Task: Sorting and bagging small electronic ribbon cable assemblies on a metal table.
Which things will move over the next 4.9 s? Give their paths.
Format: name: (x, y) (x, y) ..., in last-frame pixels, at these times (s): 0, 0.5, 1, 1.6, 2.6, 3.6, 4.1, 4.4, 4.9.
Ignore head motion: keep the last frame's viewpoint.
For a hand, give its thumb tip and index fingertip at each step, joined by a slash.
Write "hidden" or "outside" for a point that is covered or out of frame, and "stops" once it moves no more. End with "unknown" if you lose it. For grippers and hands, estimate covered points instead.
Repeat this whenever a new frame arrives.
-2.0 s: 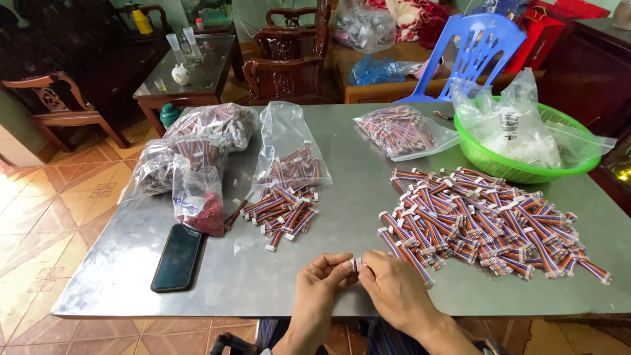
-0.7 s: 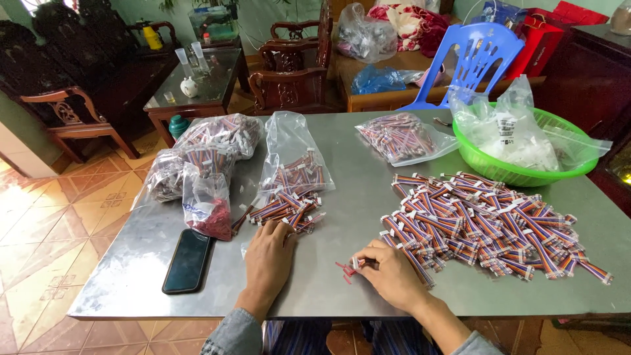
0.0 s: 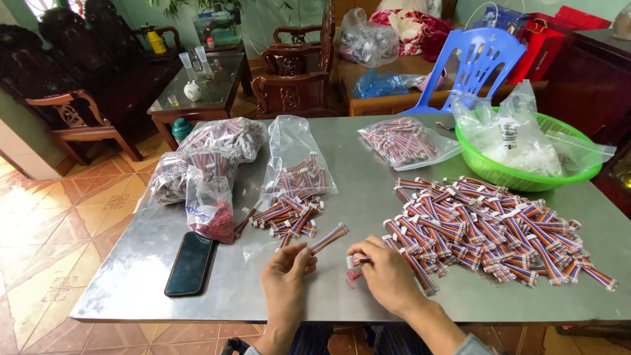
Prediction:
white connector with short dark wires: (357, 261) (369, 280) (360, 282) (361, 271) (369, 272) (364, 280) (380, 278) (369, 286) (369, 272)
striped ribbon cable: (327, 240) (354, 263) (354, 270) (356, 269) hidden hidden hidden hidden hidden
striped ribbon cable: (285, 240) (285, 240) (285, 240) (285, 240) (282, 242) (276, 213) (363, 252) (362, 268) (356, 268)
left hand: (306, 251)/(308, 246) (342, 266)/(344, 254) (350, 267)/(354, 264) (357, 269)/(357, 265) (281, 249)/(271, 248) (279, 213)/(279, 210) (337, 263)/(337, 255) (350, 269)/(352, 259) (354, 268)/(357, 263)
right hand: (365, 262)/(350, 257) (364, 274)/(358, 249) (359, 287)/(346, 257) (366, 270)/(375, 281) (370, 274)/(357, 271) (373, 277)/(360, 262) (377, 278)/(361, 261) (368, 274)/(363, 260) (358, 288)/(358, 266)

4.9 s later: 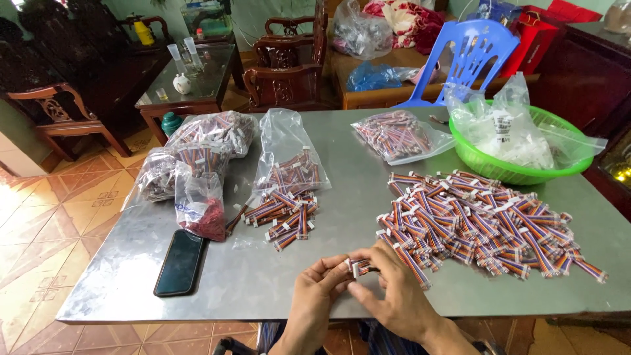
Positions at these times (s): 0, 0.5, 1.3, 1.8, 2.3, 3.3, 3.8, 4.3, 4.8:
white connector with short dark wires: (363, 269) (356, 267) (363, 269) (391, 252) (369, 273) (360, 252) (317, 299) (335, 296) (363, 283)
striped ribbon cable: hidden hidden hidden (267, 230) (274, 215) (289, 233) (295, 230) (294, 232) (344, 260)
left hand: (348, 265)/(351, 260) (350, 267)/(350, 262) (346, 267)/(348, 263) (269, 243)/(265, 224) (262, 218)/(265, 216) (271, 234)/(270, 227) (283, 243)/(279, 233) (279, 235)/(283, 231) (330, 263)/(331, 253)
right hand: (352, 285)/(351, 263) (357, 267)/(369, 279) (363, 279)/(364, 268) (394, 260)/(382, 248) (363, 277)/(359, 272) (372, 251)/(363, 250) (327, 297)/(311, 299) (333, 288)/(323, 285) (357, 269)/(344, 260)

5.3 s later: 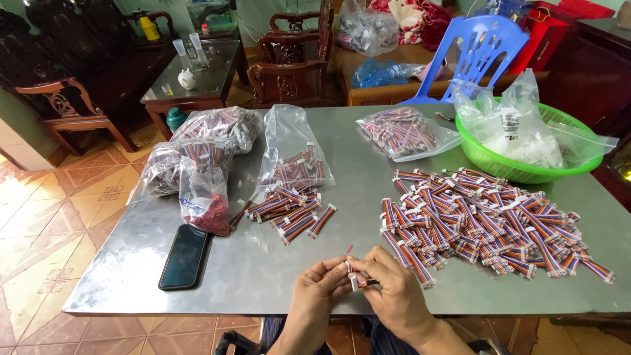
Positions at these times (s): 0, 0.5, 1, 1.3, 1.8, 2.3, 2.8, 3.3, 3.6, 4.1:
white connector with short dark wires: (362, 283) (362, 269) (356, 264) (377, 268) (361, 249) (378, 264) (405, 256) (379, 279) (369, 279) (368, 266)
striped ribbon cable: (350, 266) (354, 268) (352, 264) (365, 268) hidden hidden hidden hidden hidden hidden
striped ribbon cable: (321, 221) (321, 221) (321, 221) (321, 221) (335, 214) (337, 220) (332, 205) (357, 242) (357, 266) (357, 265)
left hand: (347, 266)/(351, 258) (349, 265)/(351, 259) (351, 267)/(352, 263) (360, 264)/(363, 259) (332, 228)/(333, 225) (335, 223)/(335, 213) (332, 210)/(336, 206) (342, 258)/(338, 247) (350, 263)/(353, 254) (349, 264)/(351, 258)
right hand: (358, 275)/(348, 260) (365, 268)/(377, 280) (360, 268)/(370, 280) (373, 274)/(380, 274) (367, 254)/(353, 246) (387, 263)/(369, 253) (408, 260)/(390, 246) (373, 272)/(368, 253) (378, 276)/(358, 256) (367, 269)/(373, 283)

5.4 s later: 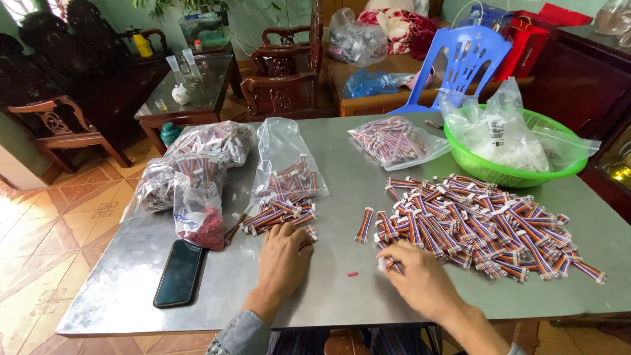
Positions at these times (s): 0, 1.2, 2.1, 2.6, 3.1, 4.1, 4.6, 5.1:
white connector with short dark wires: (387, 264) (354, 274) (363, 263) (365, 263) (350, 275) (359, 293) (354, 279) (350, 275)
striped ribbon cable: (309, 233) (313, 241) (315, 244) (317, 244) (318, 241) (345, 281) (346, 279) (344, 274)
left hand: (310, 246)/(307, 246) (294, 255)/(290, 243) (298, 259)/(297, 249) (298, 259)/(297, 249) (303, 260)/(301, 250) (343, 277)/(348, 272) stops
right hand: (383, 273)/(377, 261) (361, 274)/(355, 275) (366, 263)/(350, 259) (359, 274)/(357, 263) (358, 267)/(345, 265) (346, 286)/(341, 272) (357, 278)/(371, 293) (354, 279)/(362, 289)

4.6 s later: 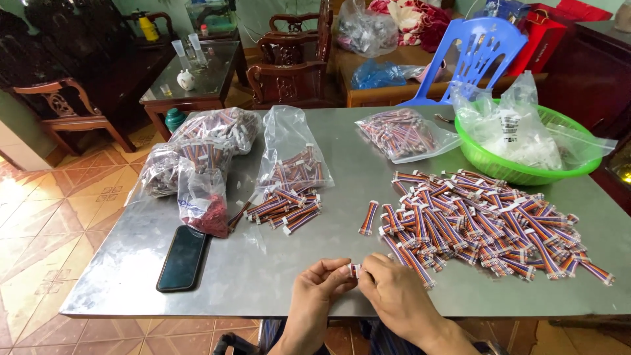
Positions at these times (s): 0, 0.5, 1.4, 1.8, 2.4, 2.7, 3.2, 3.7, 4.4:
white connector with short dark wires: (360, 270) (355, 266) (368, 276) (374, 270) (366, 277) (360, 279) (361, 266) (369, 267) (622, 244)
striped ribbon cable: (302, 221) (302, 221) (309, 235) (334, 234) (358, 263) (351, 268) (356, 266) (355, 265) hidden
left hand: (348, 268)/(350, 264) (351, 267)/(352, 263) (288, 232)/(291, 231) (314, 244)/(317, 236) (347, 263)/(349, 256) (351, 265)/(355, 259) (354, 265)/(355, 260) (342, 264)/(345, 259) (439, 285)/(399, 211)
right hand: (363, 270)/(376, 285) (359, 271)/(367, 281) (381, 275)/(374, 273) (379, 271)/(362, 265) (369, 279)/(354, 259) (356, 281)/(346, 255) (365, 269)/(376, 281) (365, 275)/(373, 270) (611, 243)/(599, 235)

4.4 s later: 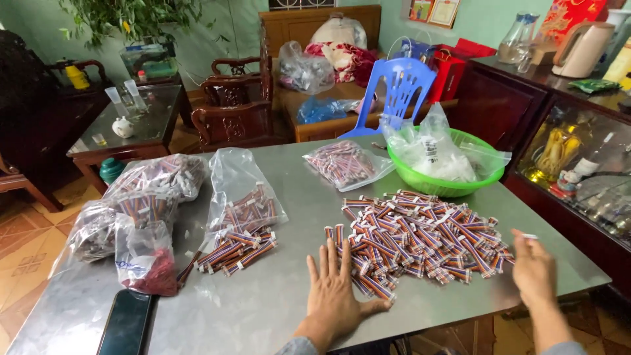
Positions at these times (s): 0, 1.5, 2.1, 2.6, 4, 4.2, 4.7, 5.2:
white connector with short dark wires: (529, 237) (333, 275) (337, 256) (333, 261) (331, 262) (328, 263) (331, 261) (323, 272)
open clear plastic bag of cables: (243, 194) (243, 194) (243, 194) (243, 194) (251, 183) (244, 181) (244, 198) (244, 198)
right hand: (522, 237)/(513, 232) (333, 279)/(324, 288) (338, 260)/(328, 267) (335, 264)/(326, 274) (334, 264)/(330, 276) (334, 265)/(329, 276) (330, 271)/(329, 266) (323, 279)/(324, 281)

